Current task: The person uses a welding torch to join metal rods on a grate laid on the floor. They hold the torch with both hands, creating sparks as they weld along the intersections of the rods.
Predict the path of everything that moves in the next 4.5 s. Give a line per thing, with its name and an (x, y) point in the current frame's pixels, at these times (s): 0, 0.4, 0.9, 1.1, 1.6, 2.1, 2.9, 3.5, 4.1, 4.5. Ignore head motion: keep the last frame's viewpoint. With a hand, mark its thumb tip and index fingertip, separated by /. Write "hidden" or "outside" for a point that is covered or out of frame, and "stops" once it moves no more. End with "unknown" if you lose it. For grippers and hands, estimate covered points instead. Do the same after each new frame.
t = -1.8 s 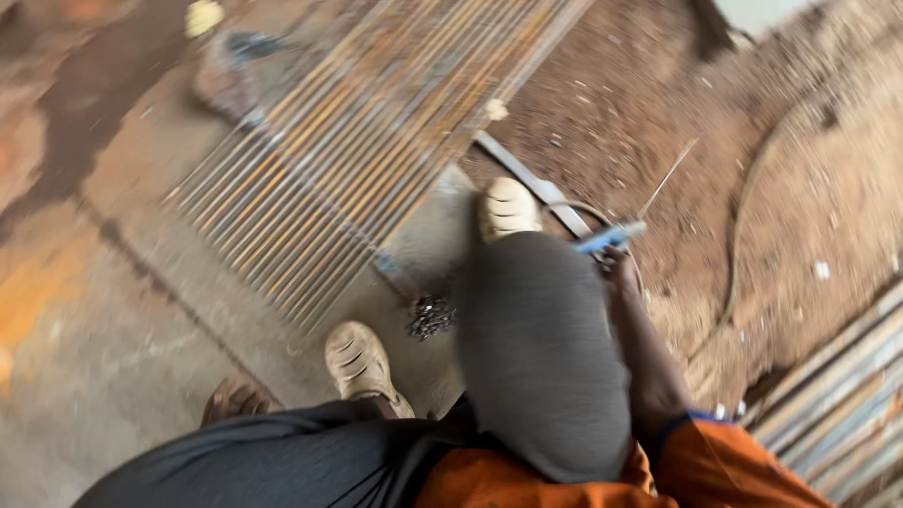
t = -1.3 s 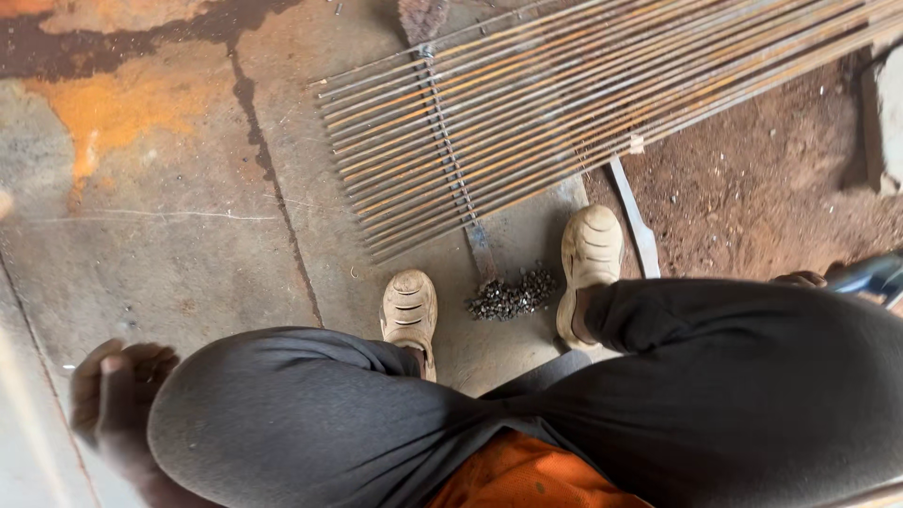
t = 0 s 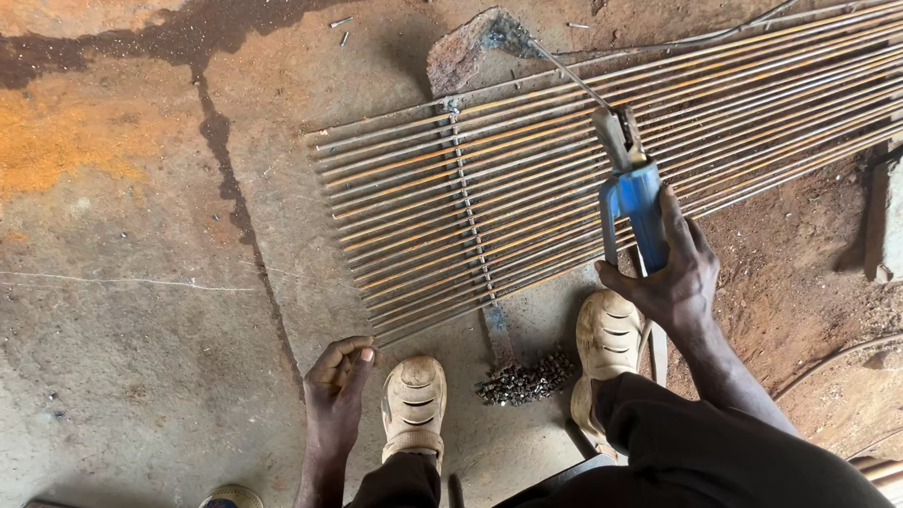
blue welding torch (electrode holder): (635, 190) (639, 191) (644, 187) (644, 186) (653, 183) (648, 182) (649, 180) (664, 182) (655, 177) (596, 194)
left hand: (367, 353)/(370, 341) (370, 351)/(372, 337) (372, 349)/(373, 335) (372, 348)/(373, 335) (372, 349)/(373, 335) (372, 348)/(374, 335) (371, 350)/(372, 336) (373, 348)/(375, 337) (633, 300)/(616, 226) (607, 292)/(598, 236)
right hand: (600, 267)/(668, 187) (605, 271)/(674, 191) (606, 267)/(676, 187) (606, 264)/(677, 185) (606, 263)/(681, 181) (606, 263)/(679, 183) (604, 261)/(682, 184) (624, 243)/(679, 171) (610, 246)/(687, 173) (594, 257)/(634, 191)

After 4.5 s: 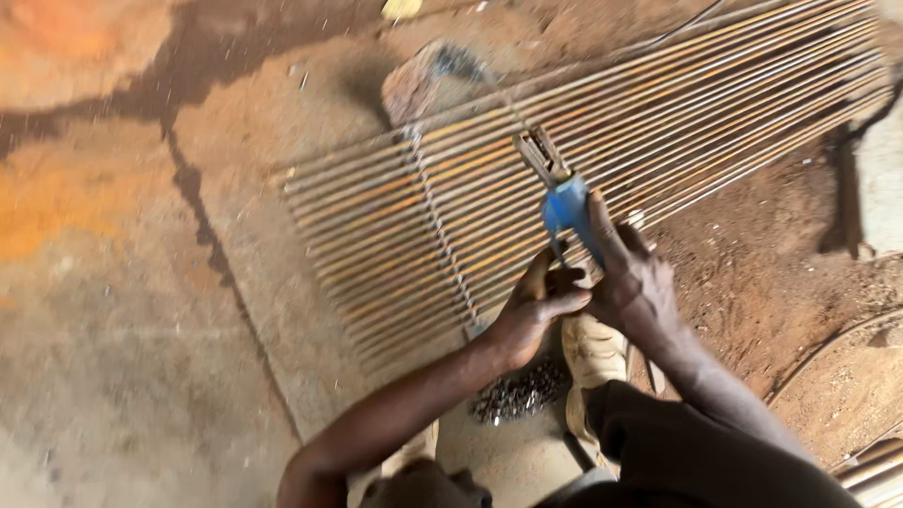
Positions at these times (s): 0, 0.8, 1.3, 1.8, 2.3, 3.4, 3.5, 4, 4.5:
blue welding torch (electrode holder): (567, 202) (531, 208) (601, 194) (578, 183) (545, 181) (546, 176) (549, 173) (542, 184) (554, 170)
left hand: (588, 298)/(576, 243) (552, 285)/(553, 251) (574, 297)/(578, 243) (566, 289)/(564, 233) (546, 273)/(540, 230) (548, 272)/(539, 225) (548, 271)/(540, 223) (554, 278)/(538, 218) (555, 278)/(539, 216)
right hand: (574, 264)/(603, 196) (555, 272)/(562, 202) (580, 253)/(622, 185) (557, 255)/(611, 179) (540, 253)/(575, 173) (531, 252)/(579, 165) (537, 249)/(587, 166) (538, 251)/(578, 173) (539, 248)/(588, 168)

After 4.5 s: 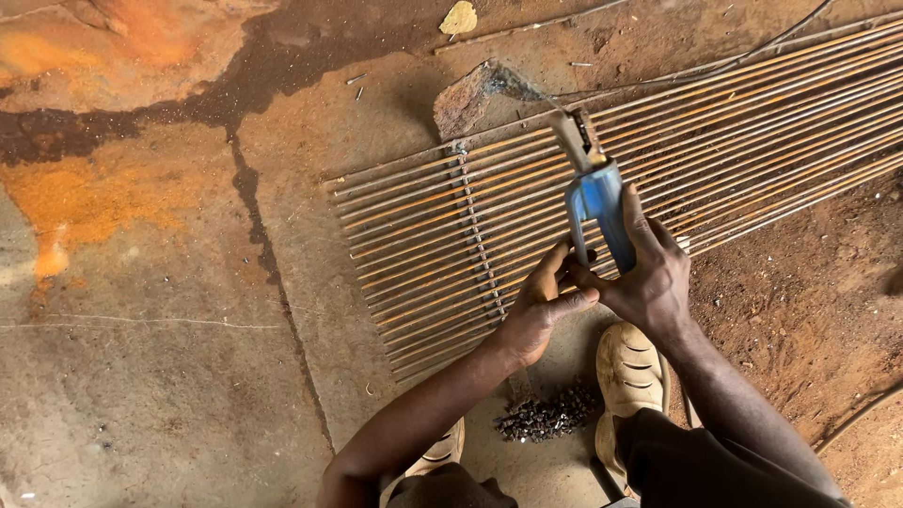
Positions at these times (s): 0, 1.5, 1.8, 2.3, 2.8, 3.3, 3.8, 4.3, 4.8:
blue welding torch (electrode holder): (598, 190) (618, 190) (579, 245) (567, 266) (571, 267) (568, 264) (564, 263) (575, 262) (573, 263)
left hand: (593, 301)/(579, 236) (607, 308)/(589, 240) (595, 336)/(585, 278) (594, 344)/(588, 295) (591, 344)/(591, 301) (588, 341)/(586, 294) (587, 340)/(582, 289) (597, 345)/(587, 297) (598, 348)/(586, 297)
right hand: (578, 268)/(634, 191) (582, 278)/(647, 190) (587, 319)/(613, 240) (593, 344)/(595, 263) (588, 352)/(593, 267) (590, 349)/(589, 260) (598, 347)/(587, 260) (592, 329)/(605, 260) (599, 336)/(600, 258)

